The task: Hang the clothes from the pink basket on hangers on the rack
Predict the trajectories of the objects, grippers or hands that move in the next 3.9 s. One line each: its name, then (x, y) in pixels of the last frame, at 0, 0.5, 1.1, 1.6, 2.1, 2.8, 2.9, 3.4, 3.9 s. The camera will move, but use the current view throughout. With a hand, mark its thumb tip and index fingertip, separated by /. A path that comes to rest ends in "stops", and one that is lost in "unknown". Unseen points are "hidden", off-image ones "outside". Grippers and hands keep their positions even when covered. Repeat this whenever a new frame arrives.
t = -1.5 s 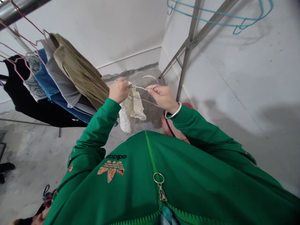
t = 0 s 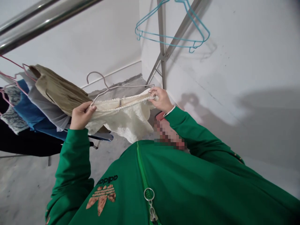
cream lace top: (126, 117) (127, 112) (124, 118) (116, 120) (129, 114) (139, 110) (140, 110) (171, 104) (119, 96)
pale pink wire hanger: (112, 91) (115, 90) (113, 102) (108, 98) (107, 91) (111, 90) (114, 92) (126, 70) (56, 65)
left hand: (96, 107)/(94, 105) (96, 102)/(98, 100) (99, 108)/(101, 104) (93, 103)/(96, 99) (92, 108)/(88, 99) (90, 104)/(92, 107) (91, 104)/(94, 107) (94, 102)/(97, 98) (121, 134)/(125, 132)
right hand: (148, 99)/(149, 92) (150, 98)/(149, 87) (152, 98)/(153, 90) (145, 98)/(142, 91) (137, 88)/(137, 88) (146, 90)/(145, 87) (152, 93)/(151, 92) (172, 84)/(170, 78) (91, 83)/(96, 85)

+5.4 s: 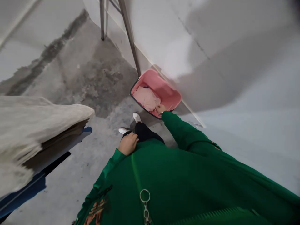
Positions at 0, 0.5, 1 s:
left hand: (141, 141)/(139, 135) (138, 141)/(139, 141) (137, 133)/(138, 131)

